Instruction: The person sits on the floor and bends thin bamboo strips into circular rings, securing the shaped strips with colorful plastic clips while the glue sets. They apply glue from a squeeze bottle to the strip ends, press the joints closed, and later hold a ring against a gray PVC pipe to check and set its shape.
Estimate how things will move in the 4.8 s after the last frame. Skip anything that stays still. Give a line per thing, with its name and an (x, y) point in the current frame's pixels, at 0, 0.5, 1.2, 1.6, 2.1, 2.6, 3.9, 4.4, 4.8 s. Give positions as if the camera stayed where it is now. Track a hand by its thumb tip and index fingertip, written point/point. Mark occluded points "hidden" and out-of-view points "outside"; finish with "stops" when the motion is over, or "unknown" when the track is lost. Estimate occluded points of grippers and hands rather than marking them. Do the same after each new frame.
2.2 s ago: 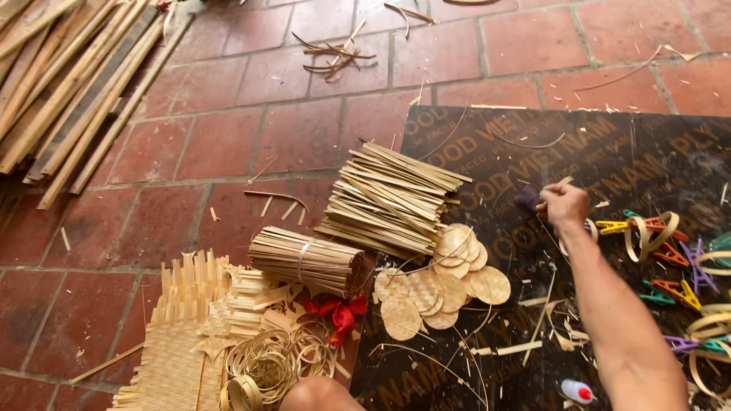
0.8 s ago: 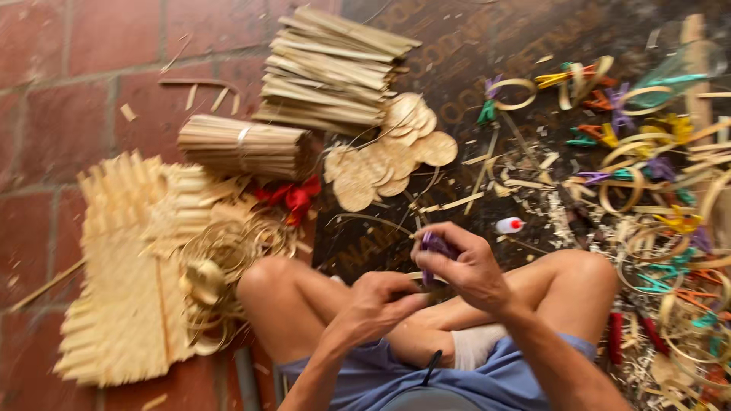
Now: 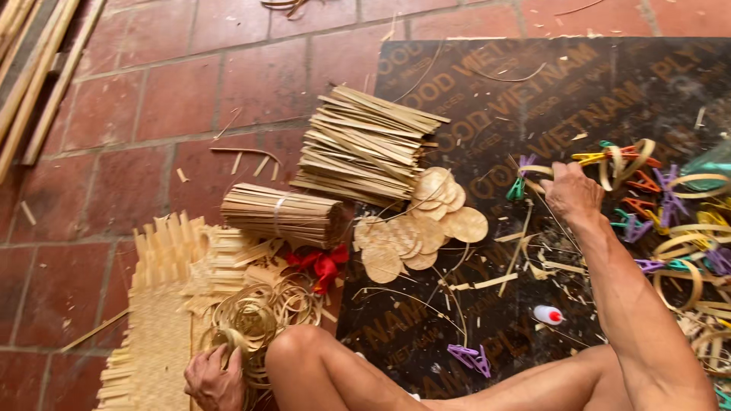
bamboo ring: (540, 179) (420, 327) (426, 391) (380, 352) (218, 323) hidden hidden hidden hidden
bamboo ring: (611, 167) (611, 167) (611, 167) (611, 167) (611, 167) (457, 257) (459, 372) (319, 297) hidden
bamboo ring: (635, 160) (635, 160) (635, 160) (635, 160) (635, 160) (635, 160) (635, 160) (635, 160) (603, 160)
purple plastic clip: (525, 167) (422, 303) (442, 325) (495, 260) (637, 235) (637, 235) (637, 235) hidden hidden
green plastic clip: (516, 188) (390, 302) (424, 372) (475, 286) (624, 225) (624, 225) (624, 225) hidden hidden
yellow plastic clip: (589, 158) (589, 158) (589, 158) (589, 158) (589, 158) (433, 240) (537, 283) (642, 222) hidden
teal plastic clip: hidden hidden hidden hidden (615, 152) (615, 152) (615, 152) (615, 152) (588, 150)
orange plastic clip: hidden hidden hidden hidden (655, 169) (655, 169) (655, 169) (655, 169) (632, 155)
left hand: (234, 352)/(221, 346) (401, 315)/(417, 320) (411, 403)/(419, 403) (368, 395)/(376, 380) (226, 326)/(217, 313) (360, 318)/(382, 304) (417, 367)/(428, 364) (298, 319)/(299, 309) (234, 303)/(226, 294)
right hand: (538, 178)/(553, 162) (429, 358)/(424, 346) (445, 341)/(439, 340) (476, 262)/(475, 257) (621, 196)/(650, 191) (470, 280)/(469, 282) (544, 278)/(544, 259) (666, 188)/(679, 192) (589, 166)/(588, 164)

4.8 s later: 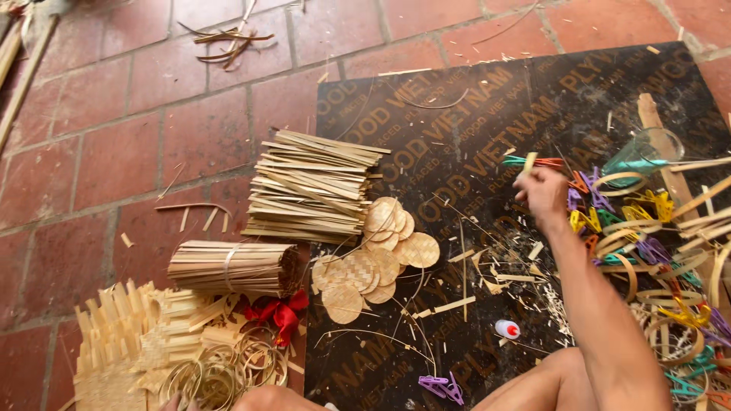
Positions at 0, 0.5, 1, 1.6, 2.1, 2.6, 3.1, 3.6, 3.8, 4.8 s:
bamboo ring: (528, 169) (373, 347) (372, 408) (286, 365) outside hidden hidden hidden hidden hidden
teal plastic clip: (514, 161) (343, 337) (368, 392) hidden hidden hidden hidden hidden hidden hidden
orange plastic clip: (549, 162) (382, 349) (406, 333) hidden hidden hidden hidden hidden hidden hidden
left hand: (191, 366)/(182, 358) (359, 358)/(374, 360) outside (293, 395)/(306, 388) outside outside outside outside outside (339, 392)/(357, 385)
right hand: (517, 176)/(516, 174) (409, 360)/(391, 348) (410, 372)/(394, 351) (486, 245)/(487, 239) (486, 301)/(489, 294) (469, 323)/(474, 312) (454, 342)/(458, 328) (381, 410)/(375, 399) outside outside

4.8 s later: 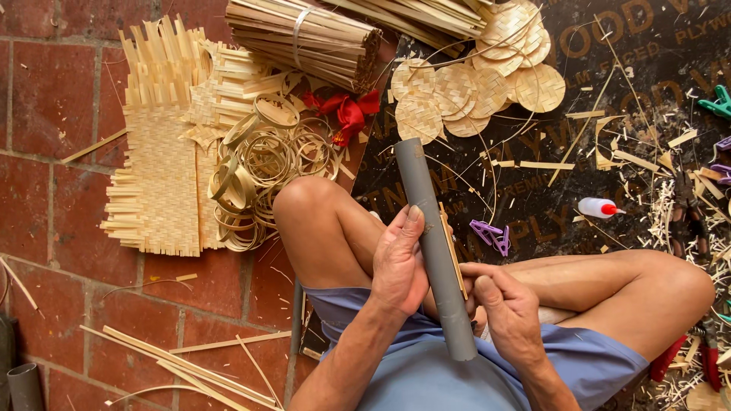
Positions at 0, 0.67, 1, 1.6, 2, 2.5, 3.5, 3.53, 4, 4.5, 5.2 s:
gray PVC pipe: (435, 249) (436, 255) (438, 260) (424, 260) (433, 283) (416, 260) (433, 265) (433, 266) (469, 281) stops
short flat bamboo strip: (453, 253) (457, 264) (458, 270) (443, 271) (450, 287) (485, 289) (513, 286) (515, 286) (493, 297) (501, 312) (508, 322)
left hand: (414, 210)/(432, 210) (434, 253)/(442, 221) (433, 267)/(444, 235) (401, 227)/(431, 212) (412, 246)/(447, 233) (387, 218)/(427, 209) (451, 255)/(435, 208) (451, 254)/(436, 207) (494, 289)/(496, 278) (489, 291)/(507, 282) (513, 334)/(531, 324)
right hand: (480, 282)/(459, 269) (463, 302)/(455, 294) (463, 307)/(456, 301) (466, 309)/(456, 287) (446, 332)/(461, 294) (507, 332)/(504, 301) (518, 334)/(527, 307) (520, 335)/(528, 307) (515, 344)/(514, 322) (531, 363)/(525, 343) (506, 353)/(511, 329)

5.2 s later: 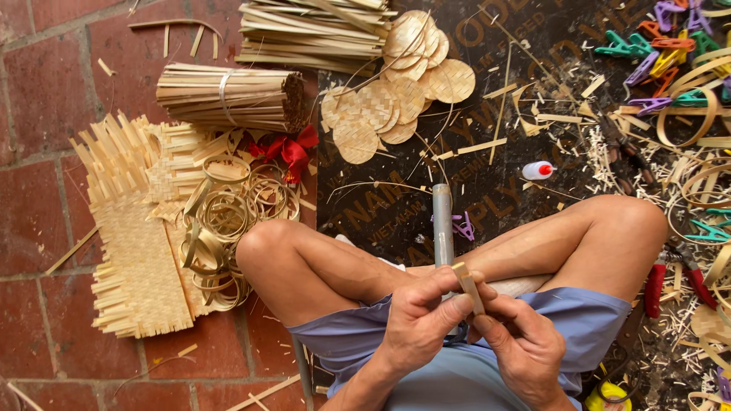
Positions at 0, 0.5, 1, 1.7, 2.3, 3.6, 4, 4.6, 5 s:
short flat bamboo strip: (469, 290) (435, 272) (442, 278) (444, 285) (409, 267) (424, 269) (446, 258) (434, 277) (444, 293)
knife with reddish handle: hidden hidden hidden hidden hidden hidden (662, 345) (603, 317) (545, 321)
left hand: (466, 299)/(484, 285) (433, 273)/(449, 274) (438, 280)/(457, 273) (438, 289)/(460, 274) (404, 272)/(415, 261) (417, 283)/(430, 290) (438, 274)/(462, 275) (421, 284)/(446, 287) (424, 299)/(440, 316)
right hand: (482, 322)/(481, 297) (514, 306)/(509, 296) (627, 354)/(633, 351) (617, 330)/(627, 330) (632, 268)/(638, 264) (608, 320)/(602, 311) (651, 379)/(638, 342) (629, 328)/(595, 294) (547, 314)/(535, 273)

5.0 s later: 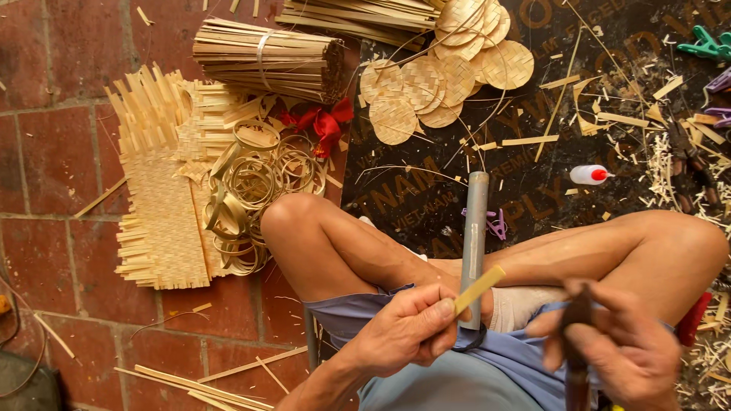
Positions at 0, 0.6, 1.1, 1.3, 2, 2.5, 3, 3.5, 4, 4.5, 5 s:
short flat bamboo strip: (471, 297) (490, 347) (466, 323) (490, 347) (452, 370) (480, 350) (474, 351) (414, 257) (475, 333) (444, 335) (481, 341)
knife with reddish handle: (577, 342) (487, 388) (505, 358) (514, 381) (711, 376) (484, 391) (569, 341) (512, 327) (477, 392) (586, 378) (472, 400)
left hand: (449, 301)/(463, 320) (452, 363)/(471, 375) (435, 354)/(440, 359) (451, 360)/(459, 387) (422, 394)/(424, 409) (429, 384)/(432, 398) (435, 371)/(439, 373) (419, 289)/(442, 299) (439, 360)/(438, 393) (421, 376)/(419, 392) (444, 374)/(462, 382)
right hand: (580, 336)/(573, 289) (503, 390)/(478, 347) (521, 338)/(495, 296) (522, 371)/(487, 334) (614, 310)/(585, 241) (504, 385)/(477, 349) (532, 334)/(528, 318) (521, 304)/(487, 293) (486, 383)/(458, 342) (566, 318)/(536, 259) (491, 395)/(455, 354)

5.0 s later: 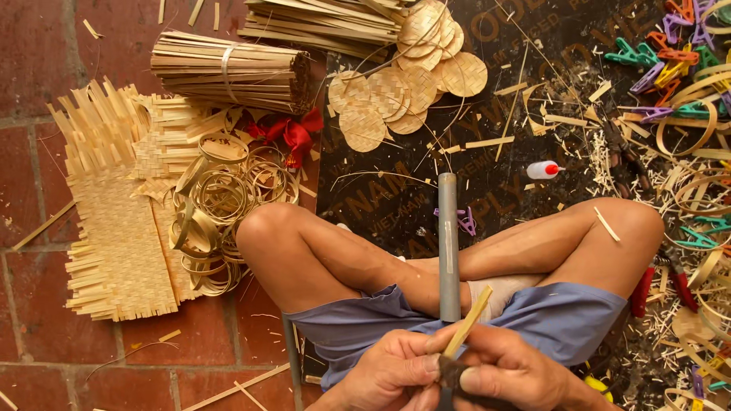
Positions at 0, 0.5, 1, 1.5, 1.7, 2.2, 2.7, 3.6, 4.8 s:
short flat bamboo strip: (465, 325) (432, 345) (452, 327) (446, 324) (455, 326) (457, 367) (453, 334) (458, 340) (449, 333)
knife with reddish handle: (463, 382) (618, 319) (506, 336) (501, 346) (477, 360) (594, 319) (466, 357) (489, 348) (522, 303)
left hand: (435, 361)/(452, 366) (408, 385)/(409, 397) (426, 356)/(437, 357) (427, 346)/(435, 360) (430, 353)/(436, 368) (421, 385)/(422, 399) (419, 372)/(426, 384) (432, 380)/(444, 384) (425, 362)/(421, 358)
right hand: (479, 375)/(442, 342) (613, 254)/(569, 193) (497, 318)/(461, 292) (489, 333)/(462, 276) (472, 352)/(440, 323) (555, 294)/(531, 270) (480, 357)/(461, 342) (491, 342)/(451, 324) (498, 301)/(482, 266)

